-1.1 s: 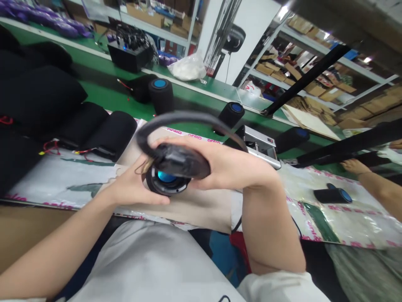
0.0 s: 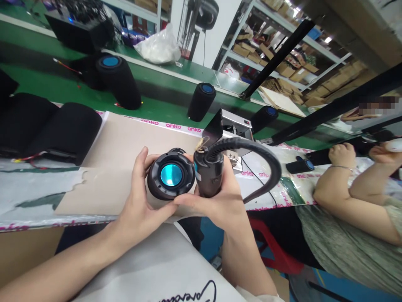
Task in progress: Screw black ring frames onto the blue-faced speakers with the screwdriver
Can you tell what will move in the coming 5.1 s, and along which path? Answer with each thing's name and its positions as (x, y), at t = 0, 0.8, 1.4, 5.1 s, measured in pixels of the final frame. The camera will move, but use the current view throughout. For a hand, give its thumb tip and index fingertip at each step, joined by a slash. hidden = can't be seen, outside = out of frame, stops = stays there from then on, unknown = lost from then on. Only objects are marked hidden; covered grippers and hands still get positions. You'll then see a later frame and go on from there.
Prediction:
black blue-faced cylindrical speaker: (170, 178) (170, 179) (169, 178) (192, 168)
black ring frame: (171, 175) (170, 176) (170, 176) (192, 167)
left hand: (178, 197)/(146, 148) (182, 198)/(176, 150) (182, 204)/(167, 145) (207, 185)/(187, 147)

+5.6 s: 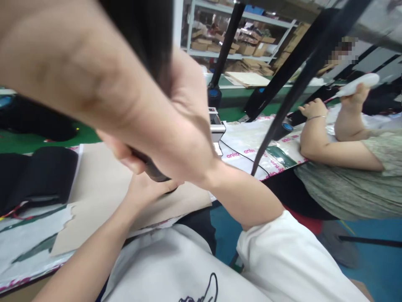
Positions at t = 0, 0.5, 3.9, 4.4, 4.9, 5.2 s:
black corded electric screwdriver: hidden hidden hidden (178, 159) (161, 164) (165, 168)
left hand: (178, 178)/(165, 158) (177, 174)/(158, 148) unknown

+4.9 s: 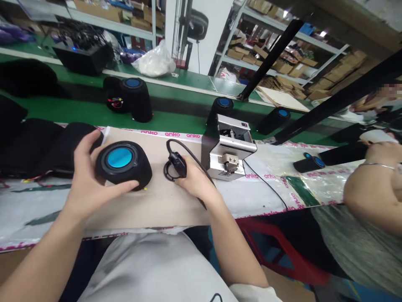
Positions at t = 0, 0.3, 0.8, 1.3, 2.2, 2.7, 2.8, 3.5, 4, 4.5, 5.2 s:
black corded electric screwdriver: (179, 165) (182, 171) (179, 173) (208, 180) (207, 182) (203, 186) (207, 185) (214, 183) (202, 181) (197, 177) (362, 163)
black blue-faced cylindrical speaker: (124, 164) (123, 163) (129, 175) (149, 182) (170, 187) (170, 188) (171, 188) (172, 187) (170, 187) (169, 188) (179, 178)
black ring frame: (172, 171) (172, 171) (166, 178) (163, 172) (175, 193) (171, 199) (169, 198) (162, 197) (156, 195) (154, 199) (206, 179)
left hand: (143, 184)/(102, 129) (137, 182)/(118, 145) (144, 193)/(123, 153) (158, 201)/(137, 155) (181, 204)/(156, 162) (185, 213)/(152, 161) (185, 212)/(156, 162) (186, 209)/(153, 159) (185, 208)/(156, 159) (184, 224)/(157, 151) (189, 190)/(179, 154)
right hand: (179, 180)/(177, 157) (170, 186)/(178, 165) (170, 187)/(177, 169) (174, 187)/(190, 155) (176, 211)/(192, 163) (170, 216)/(190, 162) (173, 219)/(192, 161) (175, 210)/(195, 163) (173, 210)/(186, 163) (178, 207)/(182, 160) outside/(372, 139)

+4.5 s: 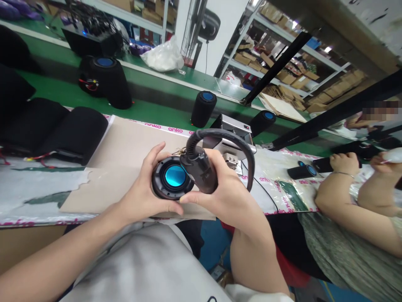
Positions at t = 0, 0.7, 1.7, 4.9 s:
black corded electric screwdriver: (200, 170) (352, 170) (328, 135) (333, 134)
black blue-faced cylindrical speaker: (173, 179) (182, 171) (194, 169) (195, 170)
black ring frame: (174, 177) (182, 169) (194, 166) (195, 166)
left hand: (183, 214)/(165, 142) (189, 184)/(184, 148) (200, 181)/(198, 146) (201, 180)/(197, 147)
right hand: (179, 197)/(188, 153) (389, 151)/(363, 150) (345, 123)/(291, 132) (356, 121)/(299, 128)

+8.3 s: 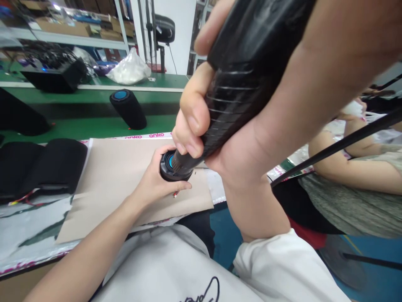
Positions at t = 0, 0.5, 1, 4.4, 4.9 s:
black corded electric screwdriver: hidden hidden (319, 118) hidden (155, 149)
black blue-faced cylindrical speaker: (175, 165) (176, 173) (175, 166) hidden outside
left hand: (193, 183)/(175, 149) (192, 182)/(177, 173) (187, 187)/(167, 145) unknown

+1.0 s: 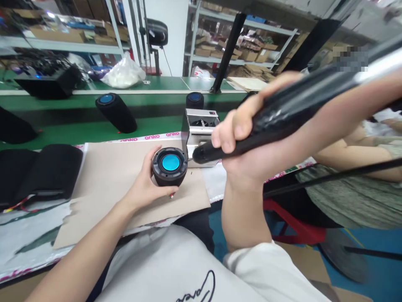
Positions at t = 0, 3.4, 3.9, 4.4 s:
black corded electric screwdriver: (289, 113) hidden (151, 151) hidden
black blue-faced cylindrical speaker: (170, 167) hidden outside outside

